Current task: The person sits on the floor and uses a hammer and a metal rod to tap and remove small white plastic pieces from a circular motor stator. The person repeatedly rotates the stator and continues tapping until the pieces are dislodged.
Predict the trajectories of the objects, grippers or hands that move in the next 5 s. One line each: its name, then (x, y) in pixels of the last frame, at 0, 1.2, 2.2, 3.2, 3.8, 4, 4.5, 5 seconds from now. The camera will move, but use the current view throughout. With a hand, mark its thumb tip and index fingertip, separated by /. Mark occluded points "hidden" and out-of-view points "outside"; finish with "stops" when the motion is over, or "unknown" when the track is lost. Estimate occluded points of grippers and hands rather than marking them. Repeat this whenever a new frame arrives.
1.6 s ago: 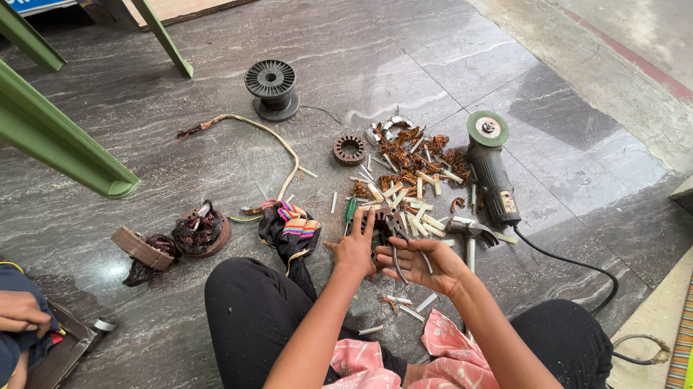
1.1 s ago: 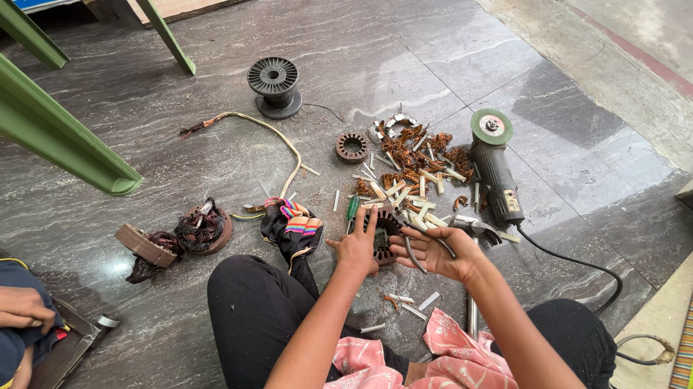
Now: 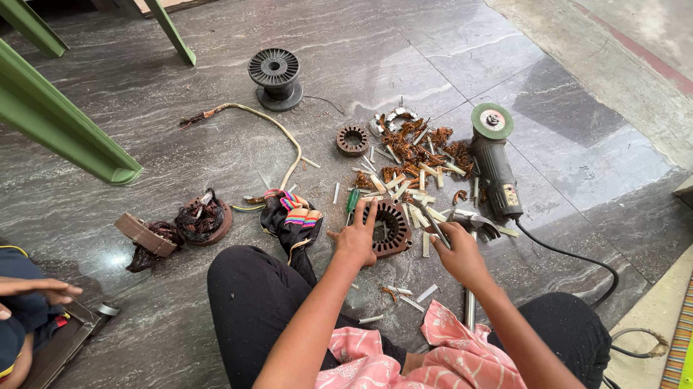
square slotted motor stator: (383, 228) (381, 225) (375, 221) (372, 206) stops
metal pliers: (434, 225) (434, 261) (433, 278) (427, 275) (423, 248) (396, 242) (407, 244) (441, 260)
left hand: (368, 262)/(373, 200) (372, 264)/(376, 196) (396, 247)/(383, 237) (373, 187)/(366, 201) (370, 185)/(364, 201) (369, 185)/(363, 201) (370, 183)/(362, 200) (378, 187)/(363, 205)
right hand: (432, 237)/(435, 227) (430, 272)/(424, 274) (425, 276)/(417, 282) (421, 281)/(414, 286) (409, 263)/(416, 250) (391, 257)/(397, 246) (399, 252)/(401, 246) (426, 265)/(445, 243)

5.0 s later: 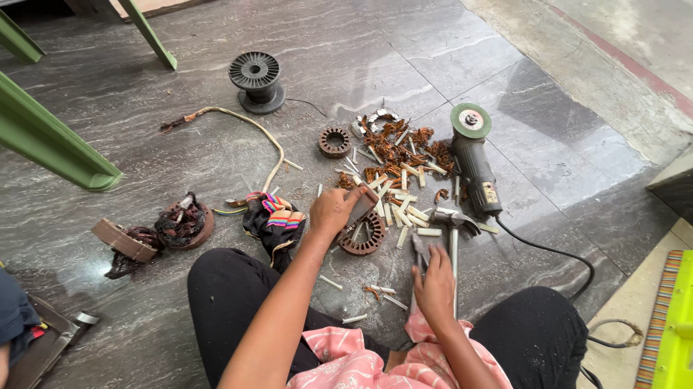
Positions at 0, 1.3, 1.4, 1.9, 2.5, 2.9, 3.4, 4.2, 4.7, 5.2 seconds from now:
square slotted motor stator: (360, 206) (341, 217) (343, 219) (350, 222) (371, 236) (368, 235) (377, 236) (380, 246) (371, 241) (371, 245)
left hand: (364, 188)/(349, 207) (312, 192)/(325, 186) (326, 214)/(323, 201) (346, 245)/(331, 215) (359, 249)/(346, 219) (358, 246)/(336, 227) (357, 245)/(350, 244) (361, 267)/(355, 251) (351, 257)/(346, 255) (318, 247)/(315, 238)
right hand: (413, 264)/(431, 242) (359, 217)/(335, 194) (351, 214)/(338, 197) (367, 217)/(357, 195) (388, 230)/(384, 207) (376, 247)/(365, 219) (390, 254)/(401, 243) (395, 268)/(396, 250) (385, 259)/(385, 256) (387, 260)/(388, 257)

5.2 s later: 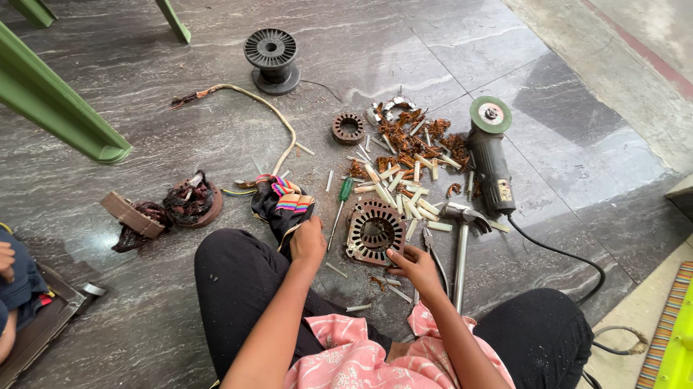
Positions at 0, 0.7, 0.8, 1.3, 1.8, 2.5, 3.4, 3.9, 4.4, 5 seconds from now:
green-handled screwdriver: (341, 203) (331, 190) (352, 190) (414, 243) (416, 251) (413, 245) (406, 226) (405, 233) (404, 231) (402, 224)
left hand: (322, 233)/(320, 224) (332, 217)/(328, 217) (339, 218)/(339, 214) (385, 232)/(368, 194) (399, 256)/(374, 199) (400, 258)/(378, 200) (386, 272)/(380, 203) (386, 271)/(379, 202) (389, 267)/(377, 199) (391, 266)/(378, 197)
right hand: (391, 251)/(392, 248) (409, 251)/(421, 231) (410, 247)/(428, 218) (416, 248)/(410, 226) (415, 260)/(409, 232) (415, 255)/(413, 242) (409, 240)/(402, 224) (412, 259)/(401, 227) (410, 251)/(401, 228) (406, 241)/(399, 220)

